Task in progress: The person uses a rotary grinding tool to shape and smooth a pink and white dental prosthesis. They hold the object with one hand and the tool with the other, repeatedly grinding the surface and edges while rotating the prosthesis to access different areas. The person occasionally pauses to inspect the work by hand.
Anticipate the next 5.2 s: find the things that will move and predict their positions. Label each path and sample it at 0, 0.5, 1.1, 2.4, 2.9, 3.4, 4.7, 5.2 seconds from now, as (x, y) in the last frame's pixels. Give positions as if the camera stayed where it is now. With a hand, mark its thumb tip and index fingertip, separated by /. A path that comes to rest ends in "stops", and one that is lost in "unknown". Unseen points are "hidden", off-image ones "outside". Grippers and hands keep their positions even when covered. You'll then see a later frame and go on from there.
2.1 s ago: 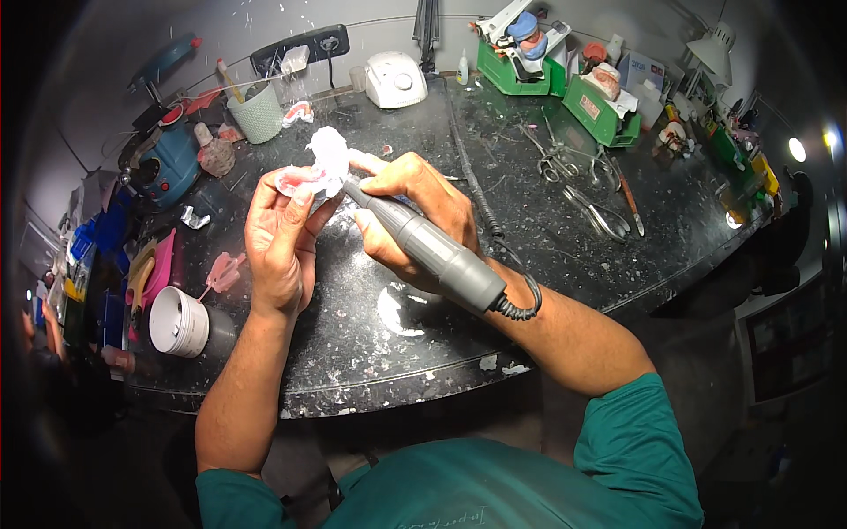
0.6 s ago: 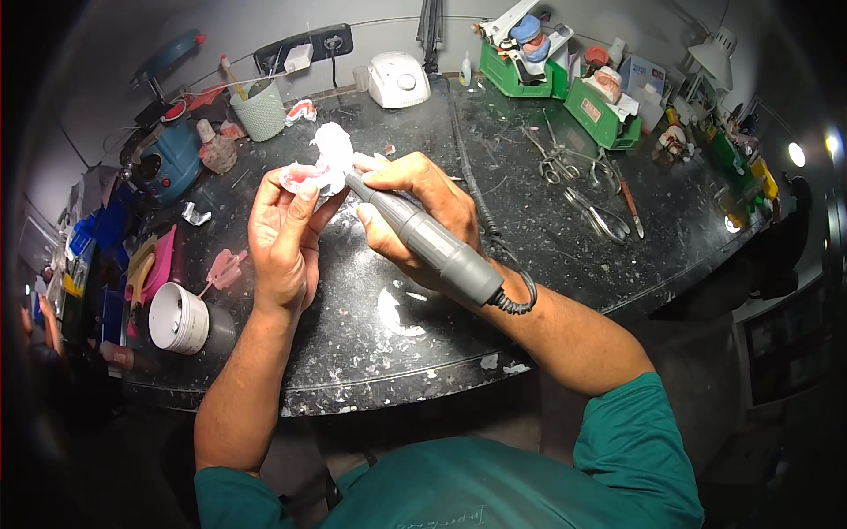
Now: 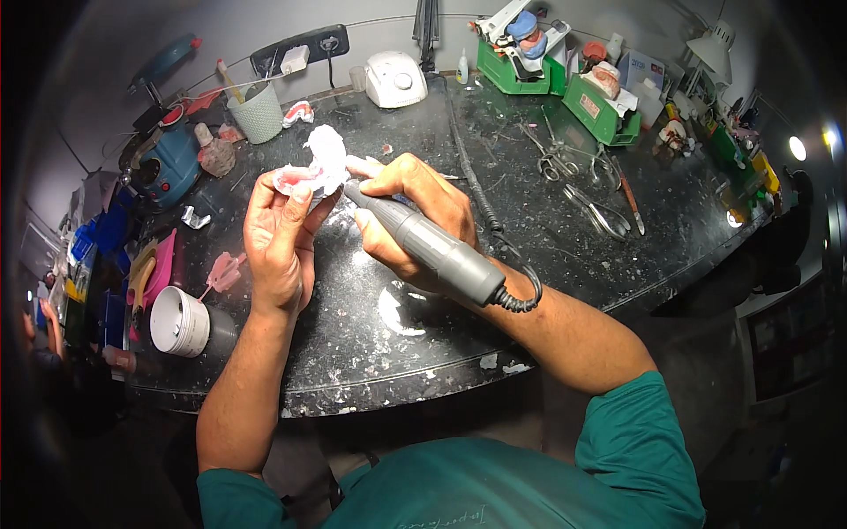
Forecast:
pink and white dental prosthesis: (318, 167) (380, 233) (314, 212) (289, 214) (299, 223) (293, 229) (300, 223) (314, 234)
gray rotary grinding handpiece: (430, 246) (530, 126) (491, 157) stops
wooden-handled wax knife: (629, 196) (629, 196) (629, 196) (360, 169) (333, 247) (314, 247) (338, 260) (343, 262)
left hand: (298, 191)/(300, 178) (356, 244)/(364, 221) (288, 177)/(298, 184) (270, 172)/(315, 177) (285, 182)/(319, 182) (286, 191)/(298, 199) (289, 191)/(302, 196) (310, 195)/(323, 207)
right hand: (369, 223)/(379, 190) (474, 94)/(473, 95) (470, 163)/(500, 165) (385, 193)/(376, 169) (376, 281)/(337, 241) (363, 291)/(323, 249) (353, 272)/(329, 252) (365, 277)/(337, 252)

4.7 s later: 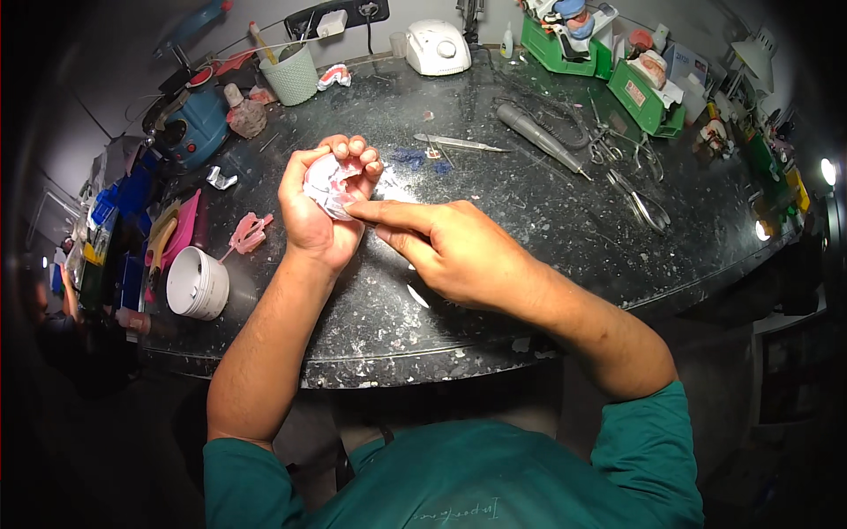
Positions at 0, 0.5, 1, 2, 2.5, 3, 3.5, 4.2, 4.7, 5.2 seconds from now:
pink and white dental prosthesis: (333, 184) (348, 196) (333, 184) (355, 126) (368, 132) (377, 139) stops
gray rotary grinding handpiece: (540, 138) (540, 138) (540, 138) (529, 109) (516, 213) (507, 210) (519, 213) (512, 212) (519, 212) (523, 218)
wooden-handled wax knife: (373, 225) (381, 227) (371, 232) (431, 208) stops
left hand: (324, 149)/(337, 156) (346, 156)/(360, 168) (322, 153)/(337, 157) (360, 140)/(348, 100) (376, 159)/(353, 116) (383, 171)/(364, 125) (384, 172)/(368, 129) (381, 174)/(362, 128) stops
right hand: (388, 239)/(363, 216) (400, 245)/(372, 217) (373, 235)/(349, 220) (524, 100)/(527, 125) (434, 175)/(441, 138) (434, 180)/(440, 147) (440, 178)/(446, 149) (428, 186)/(448, 148) (433, 183)/(448, 147) (435, 189)/(455, 152)

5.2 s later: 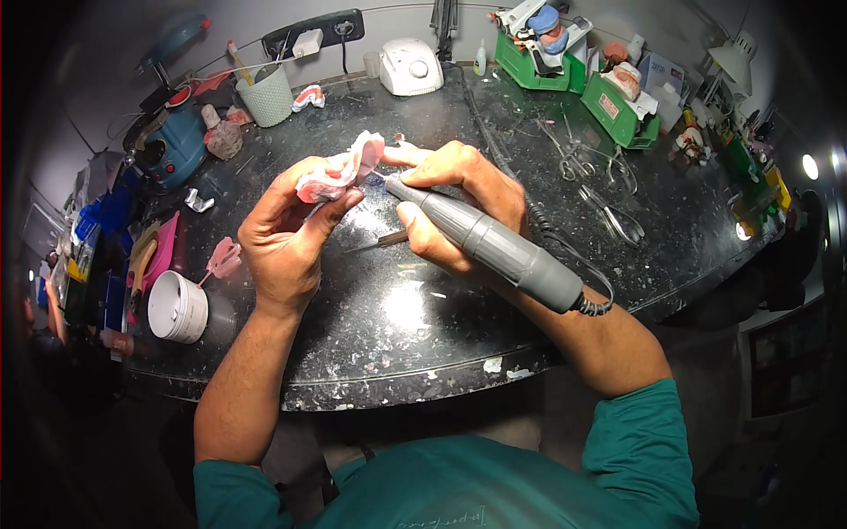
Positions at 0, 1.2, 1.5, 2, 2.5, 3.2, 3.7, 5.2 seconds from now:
pink and white dental prosthesis: (341, 172) (343, 171) (345, 176) (346, 175) (345, 174) (322, 164) (339, 172) (342, 175)
gray rotary grinding handpiece: (487, 243) (473, 244) (471, 243) (470, 240) (489, 232) (479, 256) (485, 251) (481, 239)
left hand: (349, 204)/(327, 160) (352, 202)/(333, 174) (359, 205)/(338, 181) (361, 205)/(341, 182) (352, 197)/(339, 170) (334, 192)/(314, 162) (355, 204)/(334, 172) (357, 210)/(339, 172)
right hand: (401, 216)/(418, 180) (391, 214)/(407, 179) (392, 209)/(409, 178) (391, 209)/(409, 179) (413, 190)/(422, 168) (404, 218)/(407, 180) (404, 214)/(413, 177) (409, 204)/(411, 173)

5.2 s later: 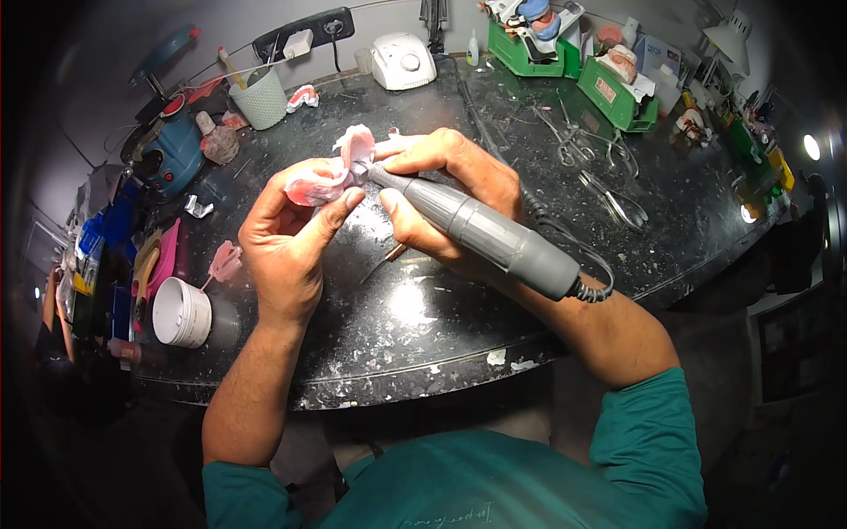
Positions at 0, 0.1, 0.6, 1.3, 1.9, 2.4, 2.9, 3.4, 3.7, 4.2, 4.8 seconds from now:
gray rotary grinding handpiece: (476, 229) (478, 229) (475, 230) (477, 228) (487, 231) (470, 249) (463, 250) (461, 245) (464, 243) stops
left hand: (351, 206)/(330, 169) (351, 202)/(331, 169) (349, 202)/(329, 166) (348, 202)/(328, 165) (337, 195)/(324, 163) (336, 194)/(329, 162) (342, 198)/(328, 163) (346, 200)/(334, 161) unknown
right hand: (401, 196)/(401, 165) (397, 198)/(397, 167) (394, 198)/(395, 168) (392, 201)/(399, 167) (396, 202)/(404, 169) (390, 212)/(396, 179) (383, 215)/(395, 179) (382, 214)/(387, 169) stops

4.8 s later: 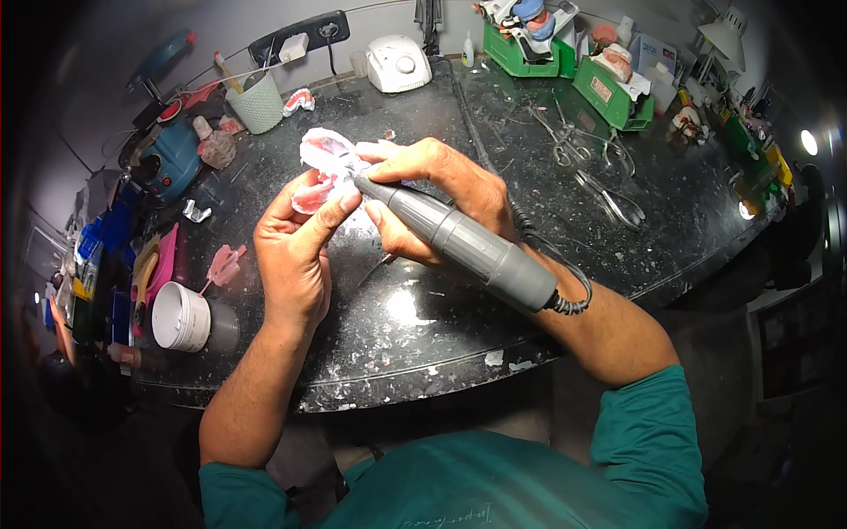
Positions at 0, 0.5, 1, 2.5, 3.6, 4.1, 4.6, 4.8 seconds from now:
pink and white dental prosthesis: (328, 171) (329, 171) (324, 169) (327, 170) (313, 175) (305, 197) (290, 200) (299, 205)
gray rotary grinding handpiece: (461, 241) (463, 239) (474, 250) (464, 249) (519, 104) (503, 126) (504, 148) (504, 148)
wooden-handled wax knife: (389, 258) (389, 258) (389, 258) (389, 258) (389, 258) (389, 258) (372, 182) (368, 216)
left hand: (344, 203)/(329, 166) (343, 202)/(329, 166) (340, 201)/(329, 163) (341, 204)/(325, 164) (325, 189)/(313, 172) (298, 180)/(325, 161) (260, 156)/(313, 183) (269, 162)/(311, 189)
right hand: (381, 211)/(382, 169) (380, 210)/(384, 170) (394, 212)/(396, 173) (385, 215)/(391, 173) (493, 119)/(506, 136) (484, 164)/(506, 149) (397, 198)/(381, 172) (402, 224)/(345, 202)

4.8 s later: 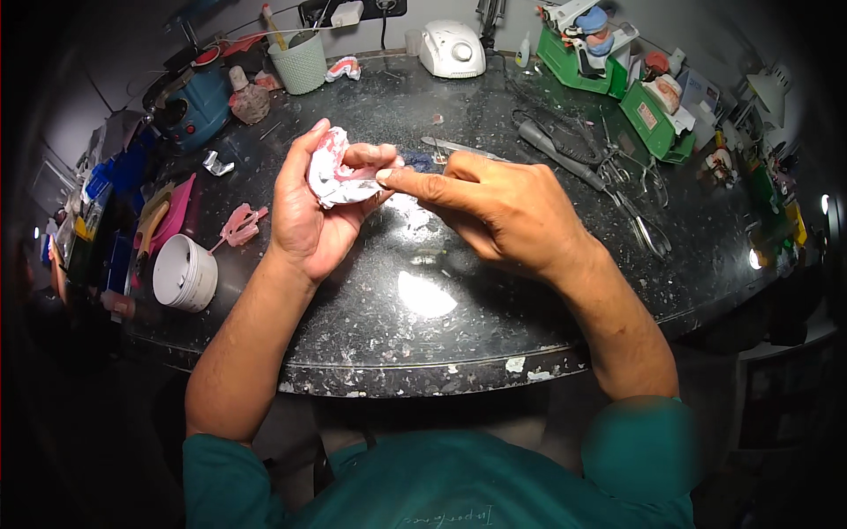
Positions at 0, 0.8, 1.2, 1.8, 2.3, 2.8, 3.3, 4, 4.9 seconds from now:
pink and white dental prosthesis: (340, 173) (351, 193) (349, 192) (355, 190) (369, 176) (364, 176) (339, 182) (353, 205) (346, 193)
wooden-handled wax knife: (426, 200) (369, 223) (368, 222) (384, 222) (385, 213) (385, 204) (386, 194) hidden (380, 235)
left hand: (314, 122)/(357, 159) (352, 138)/(371, 153) (353, 136)/(369, 150) (358, 142)/(382, 156) (365, 142)/(388, 152) (387, 150)/(400, 158) (315, 138)/(366, 129) (363, 141)/(387, 166) (333, 141)/(361, 144)
right hand: (447, 213)/(395, 179) (428, 240)/(382, 216) (427, 244)/(384, 213) (420, 244)/(385, 213) (421, 244)/(393, 209) (418, 247)/(410, 222) (427, 225)/(403, 190) (412, 260)/(393, 233) (385, 248)/(391, 239)

